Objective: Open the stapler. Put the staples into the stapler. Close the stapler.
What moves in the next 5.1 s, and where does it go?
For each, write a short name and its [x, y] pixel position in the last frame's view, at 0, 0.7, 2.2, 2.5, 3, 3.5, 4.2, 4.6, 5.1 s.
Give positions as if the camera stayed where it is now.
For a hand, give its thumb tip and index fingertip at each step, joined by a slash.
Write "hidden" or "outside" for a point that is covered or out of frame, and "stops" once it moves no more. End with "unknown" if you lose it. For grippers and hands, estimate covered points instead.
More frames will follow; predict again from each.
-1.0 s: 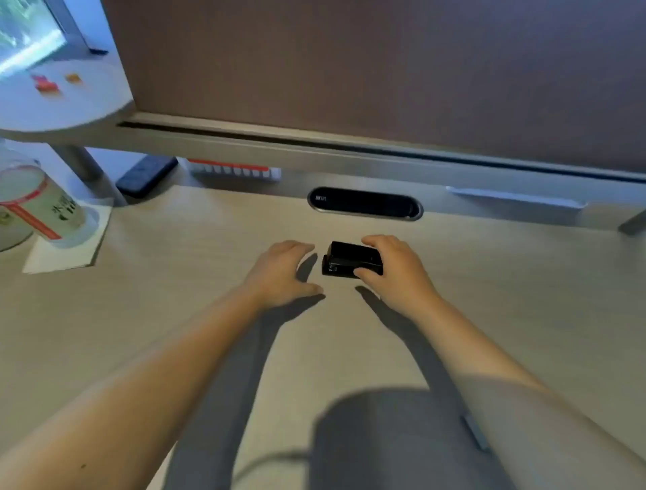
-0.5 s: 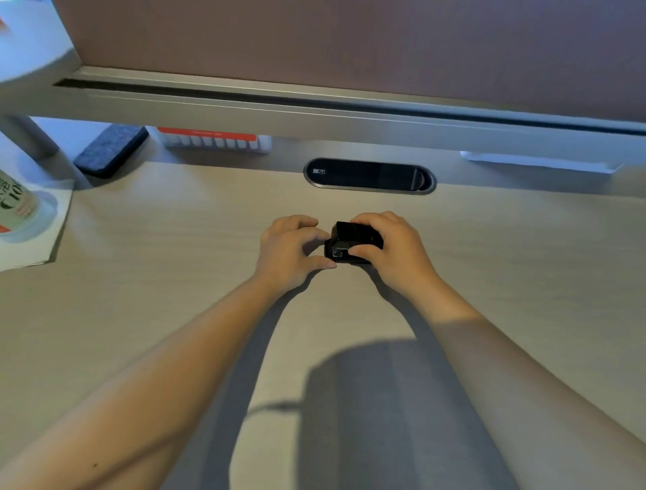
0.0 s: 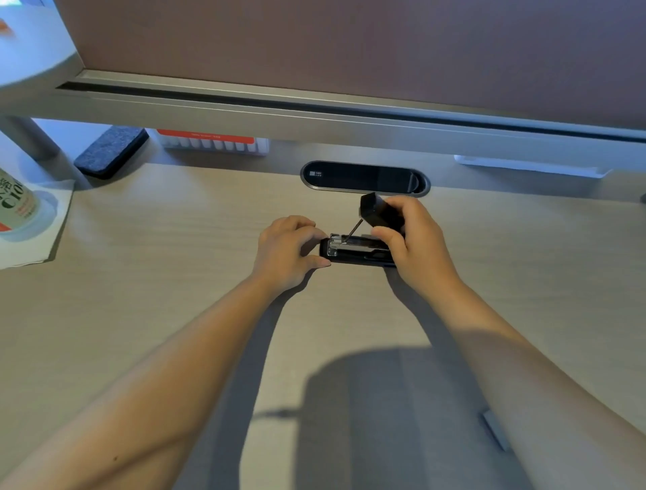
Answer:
black stapler: [361, 245] [398, 251] [426, 323] [430, 377] outside outside outside outside outside
strip of silver staples: [496, 429] [496, 429] [491, 420] [474, 454] outside outside outside outside [346, 472]
left hand: [328, 256]/[326, 234] [328, 257]/[324, 236] [357, 335]/[344, 313] [359, 391]/[347, 363] outside/[347, 466] outside/[349, 470] outside/[349, 479] outside/[351, 480] outside/[322, 456]
right hand: [373, 224]/[376, 202] [469, 236]/[488, 206] [478, 420]/[479, 411] [476, 472]/[471, 451] outside outside outside outside outside/[503, 464]

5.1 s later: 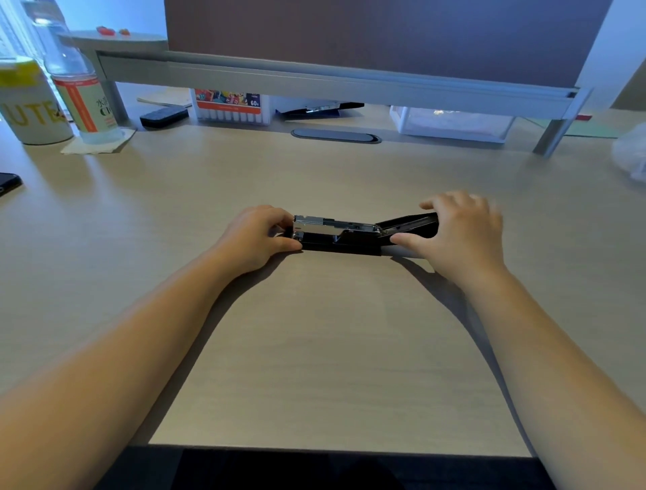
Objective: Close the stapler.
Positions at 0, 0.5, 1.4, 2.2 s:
black stapler: [365, 237] [369, 231] [340, 224] [342, 227]
left hand: [301, 237]/[299, 224] [307, 238]/[302, 223] [317, 225]/[310, 212] [315, 206]/[308, 211]
right hand: [393, 233]/[422, 205] [404, 194]/[430, 163] [348, 228]/[353, 195] [355, 237]/[362, 211]

